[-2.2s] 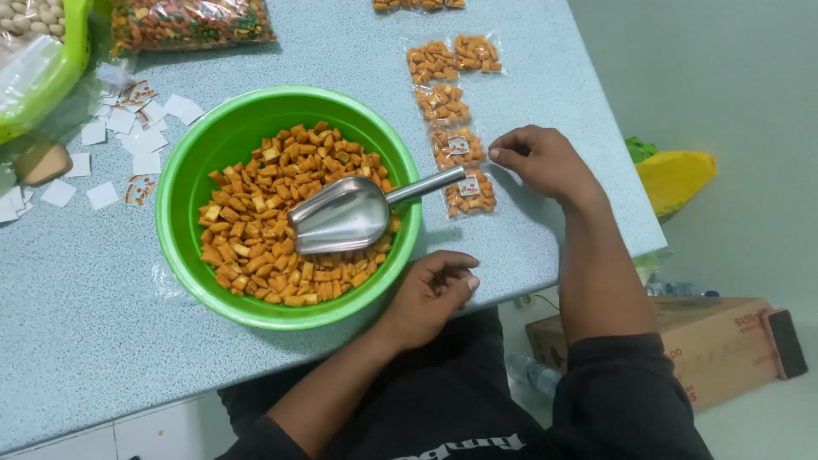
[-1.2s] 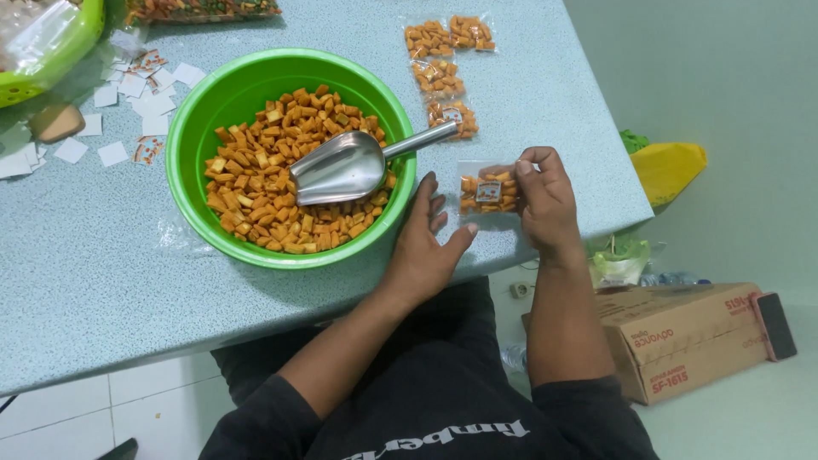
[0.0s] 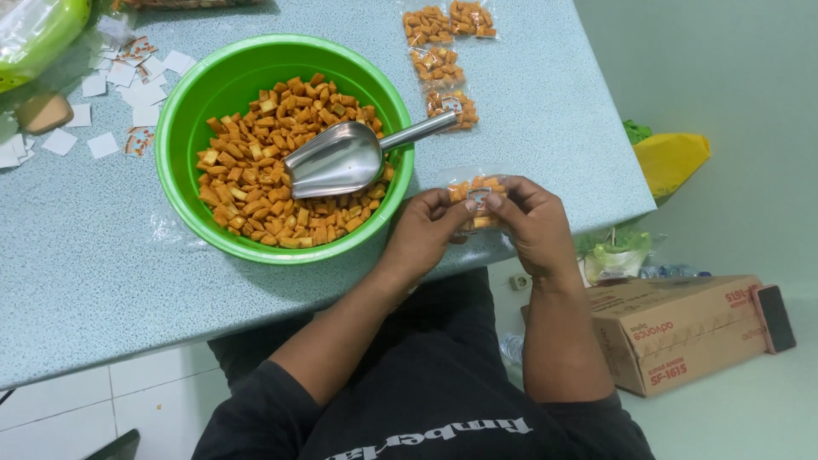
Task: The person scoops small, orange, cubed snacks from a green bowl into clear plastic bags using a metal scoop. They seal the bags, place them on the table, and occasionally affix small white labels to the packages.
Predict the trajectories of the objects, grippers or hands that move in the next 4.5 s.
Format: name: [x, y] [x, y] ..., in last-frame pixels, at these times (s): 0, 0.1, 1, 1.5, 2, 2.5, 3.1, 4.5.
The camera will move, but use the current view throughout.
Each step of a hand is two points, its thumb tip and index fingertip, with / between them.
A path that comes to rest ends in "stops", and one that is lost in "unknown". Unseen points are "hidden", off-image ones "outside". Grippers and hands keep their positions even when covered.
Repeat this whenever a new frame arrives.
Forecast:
small labeled packet of orange snacks: [477, 202] [472, 203] [513, 0] outside outside outside outside hidden
small labeled packet of orange snacks: [451, 109] [451, 109] [451, 109] [451, 109] [451, 109] [451, 109] [451, 109] [464, 227]
left hand: [479, 202]/[467, 210] [479, 202]/[466, 211] [426, 279]/[427, 258] [421, 268]/[411, 256] unknown
right hand: [486, 195]/[483, 188] [480, 194]/[482, 196] outside/[531, 2] outside outside outside [464, 66]/[466, 63] [484, 219]/[498, 196]

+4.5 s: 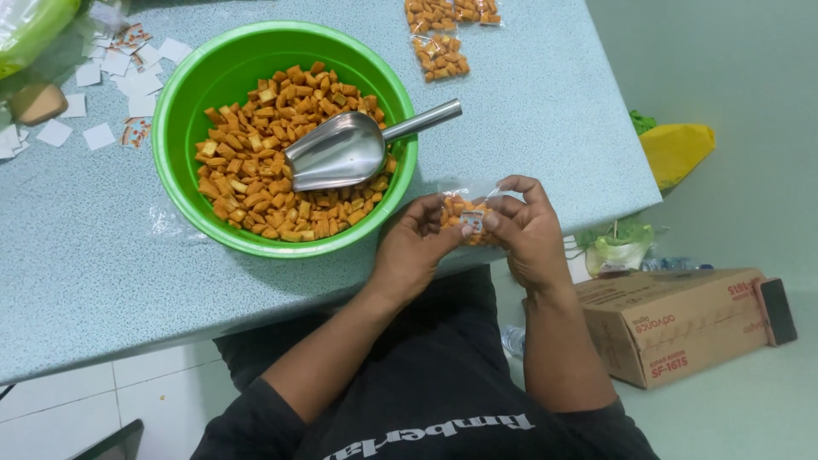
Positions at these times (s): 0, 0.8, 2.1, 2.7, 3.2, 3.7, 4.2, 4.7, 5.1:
small labeled packet of orange snacks: [468, 220] [459, 215] [465, 204] [492, 206] [482, 204] [478, 207] [484, 201] [486, 209] [472, 212]
left hand: [474, 233]/[452, 199] [466, 219]/[442, 197] [453, 209]/[439, 197] [470, 201]/[461, 186] [464, 189]/[456, 186] [461, 191]/[455, 190] [465, 195]/[447, 179] [471, 196]/[449, 189] [456, 187]/[459, 191]
right hand: [488, 211]/[503, 188] [483, 195]/[478, 191] [465, 217]/[469, 203] [485, 221]/[496, 195] [484, 218]/[515, 199] [508, 202]/[509, 199] [522, 190]/[514, 193] [526, 188]/[522, 196] [516, 195]/[529, 197]

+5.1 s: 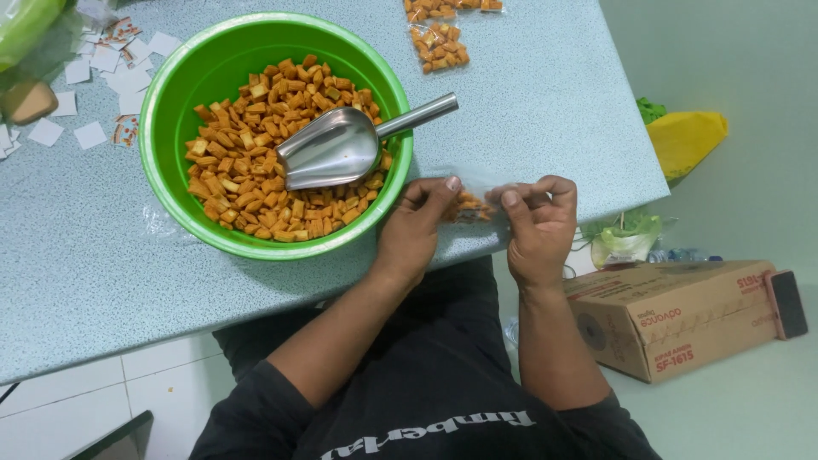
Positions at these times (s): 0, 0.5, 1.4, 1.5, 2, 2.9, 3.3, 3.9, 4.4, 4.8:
small labeled packet of orange snacks: [469, 207] [468, 204] [478, 216] [476, 214] [473, 204] outside outside outside hidden hidden
left hand: [451, 183]/[455, 187] [454, 184]/[455, 193] [486, 215]/[464, 190] [481, 213]/[462, 192] [466, 202]/[455, 192] [448, 221]/[449, 211] [450, 218]/[450, 209] [451, 208]/[449, 200] [452, 209]/[451, 199] [455, 218]/[454, 207]
right hand: [513, 191]/[526, 193] [487, 205]/[495, 179] [500, 190]/[503, 182] [501, 192]/[504, 177] [475, 207]/[478, 194] outside outside outside outside outside

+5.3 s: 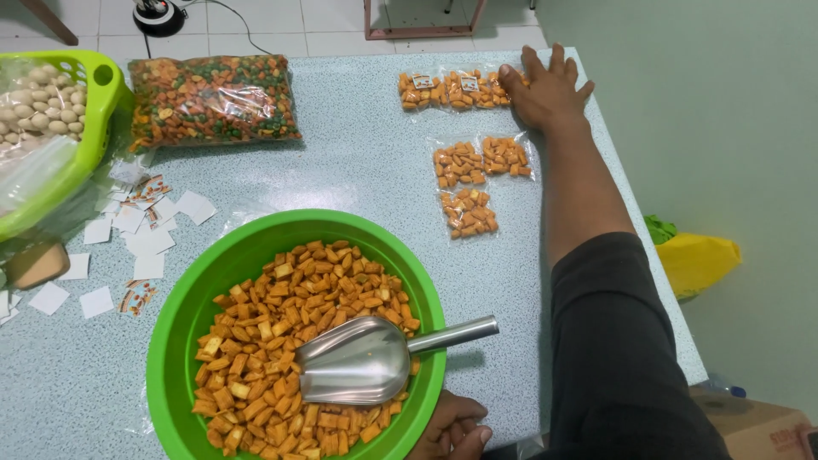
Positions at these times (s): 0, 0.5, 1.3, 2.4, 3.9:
small labeled packet of orange snacks: hidden [552, 82] [552, 82] hidden [530, 81]
small labeled packet of orange snacks: [419, 89] [419, 89] [398, 86] [410, 91] [410, 91]
right hand: [503, 65]/[525, 47] [406, 95]/[414, 57] [388, 101]/[399, 58] [523, 59]/[538, 41] [541, 65]/[543, 65]

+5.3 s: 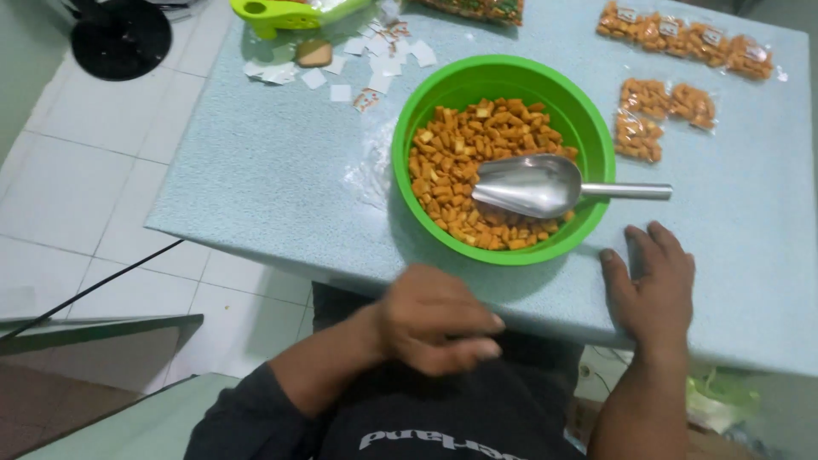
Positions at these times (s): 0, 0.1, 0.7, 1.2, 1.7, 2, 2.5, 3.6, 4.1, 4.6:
small labeled packet of orange snacks: [621, 22] [621, 22] [621, 22] [621, 22] [621, 22] [611, 22] [613, 22] [595, 30] [636, 4] [634, 19]
left hand: [493, 346]/[494, 324] [443, 290]/[448, 276] [443, 286]/[431, 280] [440, 301]/[444, 289] outside/[535, 2] outside [610, 11]/outside [577, 18]/outside outside outside
right hand: [608, 254]/[629, 229] [608, 249]/[629, 227] [656, 112]/[652, 135] [689, 54]/[683, 62] outside outside/[639, 1] outside outside/[611, 6] outside outside

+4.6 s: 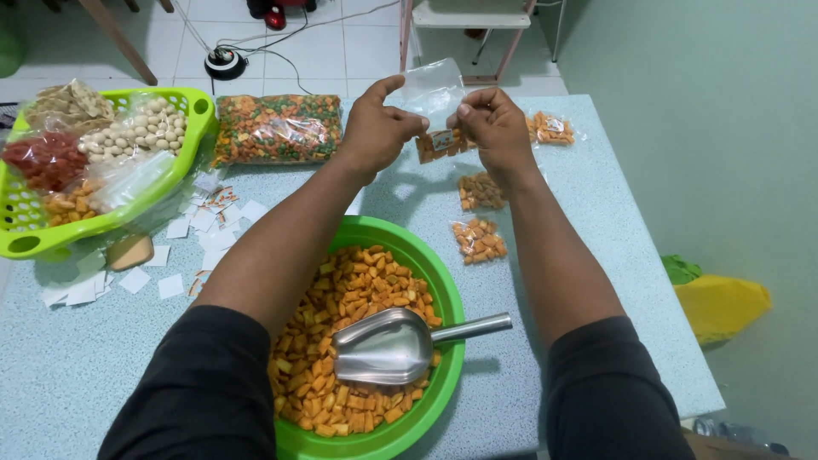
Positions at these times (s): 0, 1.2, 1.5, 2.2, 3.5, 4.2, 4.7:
small labeled packet of orange snacks: [442, 141] [425, 158] [428, 162] [433, 155] [432, 159] [424, 155] [424, 156]
left hand: [425, 121]/[401, 80] [405, 149]/[412, 136] [405, 147]/[413, 135] [409, 141]/[415, 139] [414, 174]/[423, 165] [405, 151]/[411, 142] [405, 147]/[407, 135]
right hand: [460, 108]/[464, 105] [446, 154]/[443, 128] [448, 149]/[438, 133] [448, 148]/[446, 140] [443, 156]/[438, 146] [493, 106]/[479, 91] [502, 98]/[496, 104]

